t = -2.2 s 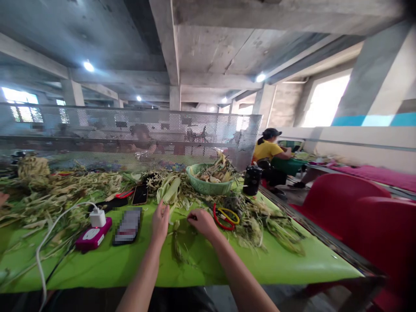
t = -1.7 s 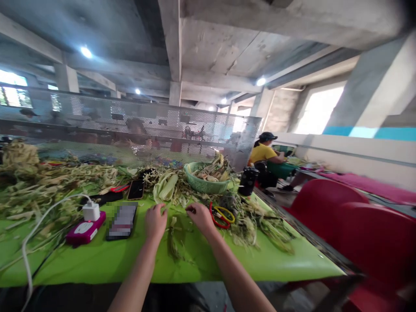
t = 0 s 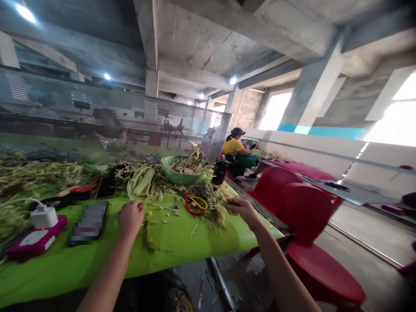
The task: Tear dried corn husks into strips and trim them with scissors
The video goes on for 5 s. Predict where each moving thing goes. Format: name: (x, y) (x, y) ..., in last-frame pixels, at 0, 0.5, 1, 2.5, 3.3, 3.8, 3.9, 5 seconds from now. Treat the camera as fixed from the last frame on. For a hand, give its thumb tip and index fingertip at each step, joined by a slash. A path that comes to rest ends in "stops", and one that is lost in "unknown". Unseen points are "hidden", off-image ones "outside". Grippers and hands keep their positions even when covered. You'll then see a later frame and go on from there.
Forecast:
pale green corn husk piece: (225, 202) (200, 191) (186, 208) (190, 198) (192, 201) (196, 198) (197, 199) (176, 186)
left hand: (141, 206)/(142, 204) (141, 205)/(143, 202) (140, 202)/(143, 199) (187, 198)/(187, 200) (187, 192)/(187, 194) (188, 192)/(189, 193) (189, 193)/(188, 194) (174, 185)/(173, 188)
right hand: (226, 205)/(224, 203) (202, 193)/(200, 187) (185, 212)/(184, 210) (197, 201)/(198, 203) (203, 207)/(204, 212) (207, 203)/(208, 196) (199, 206)/(200, 197) (211, 202)/(211, 203)

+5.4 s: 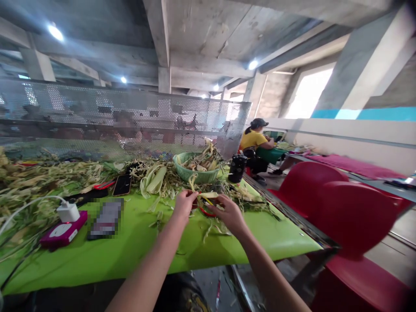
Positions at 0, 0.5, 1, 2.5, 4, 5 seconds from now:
pale green corn husk piece: (204, 195) (206, 196) (221, 196) (206, 200) (166, 201) (159, 200)
left hand: (200, 191)/(196, 195) (207, 193)/(206, 196) (220, 188)/(220, 192) (203, 199)/(204, 198) (163, 198)/(163, 201) (160, 197)/(162, 201)
right hand: (210, 203)/(209, 197) (212, 205)/(210, 206) (229, 207)/(227, 206) (197, 205)/(197, 207) (170, 195)/(172, 195) (161, 205)/(161, 203)

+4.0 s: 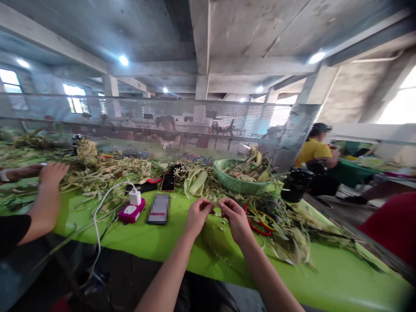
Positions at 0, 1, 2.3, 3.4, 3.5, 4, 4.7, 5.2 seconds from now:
pale green corn husk piece: (216, 207) (208, 204) (210, 203) (210, 204) (210, 205) (214, 204) (209, 203) (211, 205)
right hand: (221, 203)/(221, 203) (211, 210)/(211, 208) (214, 208)/(214, 207) (212, 208)/(211, 209) (213, 208)/(212, 209) (215, 207)/(216, 209) (213, 208)/(210, 206) (213, 207)/(214, 208)

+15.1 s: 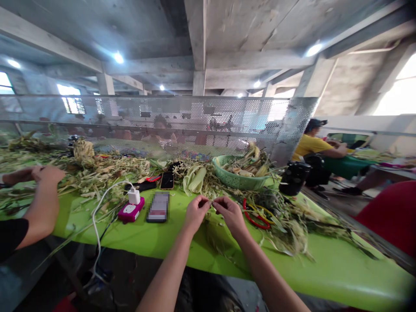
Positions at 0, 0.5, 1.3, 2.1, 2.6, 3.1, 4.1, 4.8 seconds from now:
pale green corn husk piece: (211, 204) (211, 204) (212, 203) hidden hidden (198, 200) (204, 213) (204, 202)
right hand: (213, 203)/(214, 205) (212, 204)/(213, 203) (214, 202)/(214, 203) (178, 206)/(171, 206) (171, 209)/(164, 212) (189, 190)/(188, 187) (221, 201)/(223, 204) (209, 195)/(210, 199)

